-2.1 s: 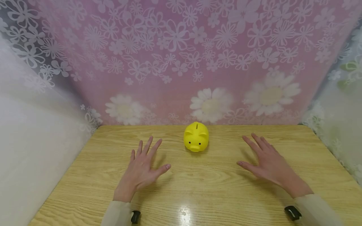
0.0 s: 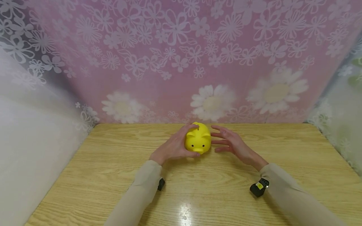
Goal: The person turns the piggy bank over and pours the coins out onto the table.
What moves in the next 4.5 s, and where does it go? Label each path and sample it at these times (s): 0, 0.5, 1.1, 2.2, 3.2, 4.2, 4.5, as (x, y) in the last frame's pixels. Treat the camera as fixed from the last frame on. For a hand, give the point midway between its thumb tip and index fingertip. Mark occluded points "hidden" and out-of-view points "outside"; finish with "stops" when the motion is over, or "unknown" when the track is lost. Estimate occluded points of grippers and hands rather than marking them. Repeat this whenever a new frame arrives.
round black plug: hidden hidden (199, 147) (208, 142) (208, 142) (206, 147) (205, 148)
left hand: (203, 141) (201, 136) (194, 120) (206, 125) (206, 124) (208, 128) (207, 128)
right hand: (219, 129) (219, 130) (214, 138) (220, 132) (211, 143) (210, 148) (210, 148)

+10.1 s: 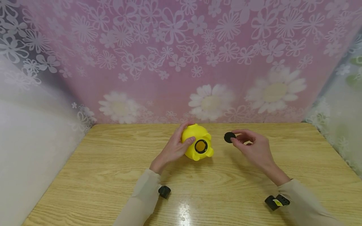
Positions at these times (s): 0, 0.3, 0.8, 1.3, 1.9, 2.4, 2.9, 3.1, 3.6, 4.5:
yellow piggy bank: (197, 142) (197, 142) (197, 142) (198, 144) (198, 145) (199, 146) (202, 147) (204, 149) (207, 150) (208, 142)
round black plug: (230, 137) (240, 135) (254, 131) (263, 135) (262, 139) stops
left hand: (199, 130) (198, 129) (199, 129) (200, 131) (200, 132) (201, 132) (202, 133) (204, 134) (207, 135) (204, 129)
right hand: (234, 136) (245, 134) (259, 131) (266, 134) (267, 137) (265, 131) (239, 133) (231, 137) (222, 142) (224, 146)

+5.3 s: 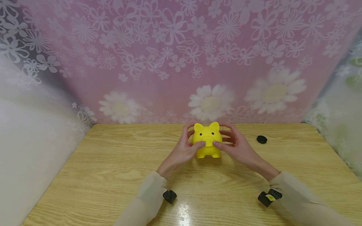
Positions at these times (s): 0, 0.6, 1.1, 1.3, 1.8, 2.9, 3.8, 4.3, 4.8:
yellow piggy bank: (208, 141) (209, 141) (208, 131) (207, 132) (207, 134) (206, 147) (205, 147) (206, 133) (205, 132)
left hand: (205, 131) (207, 136) (205, 143) (205, 143) (205, 144) (205, 130) (204, 132) (204, 145) (204, 145)
right hand: (219, 133) (218, 135) (219, 143) (218, 144) (219, 143) (217, 131) (217, 133) (218, 145) (218, 144)

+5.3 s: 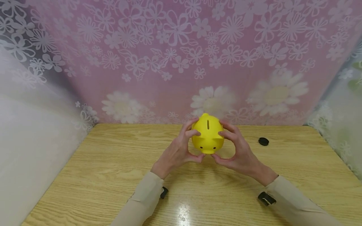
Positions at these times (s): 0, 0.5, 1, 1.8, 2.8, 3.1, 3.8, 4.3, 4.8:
yellow piggy bank: (208, 134) (207, 140) (207, 144) (207, 150) (206, 144) (208, 137) (209, 128) (208, 129) (210, 131)
left hand: (206, 144) (206, 135) (206, 130) (206, 133) (205, 129) (207, 131) (206, 141) (206, 141) (207, 134)
right hand: (220, 144) (218, 136) (218, 132) (219, 134) (218, 132) (218, 133) (220, 140) (220, 140) (223, 135)

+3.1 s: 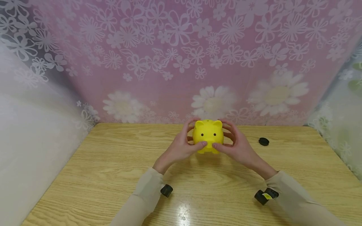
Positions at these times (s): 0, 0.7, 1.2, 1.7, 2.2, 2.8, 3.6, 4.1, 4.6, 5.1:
yellow piggy bank: (208, 136) (209, 127) (209, 129) (210, 131) (208, 137) (209, 146) (208, 147) (209, 129) stops
left hand: (207, 131) (207, 140) (206, 140) (208, 133) (207, 126) (207, 129) (208, 131) (207, 143) stops
right hand: (219, 133) (221, 140) (220, 140) (224, 135) (220, 129) (220, 131) (220, 132) (221, 143) stops

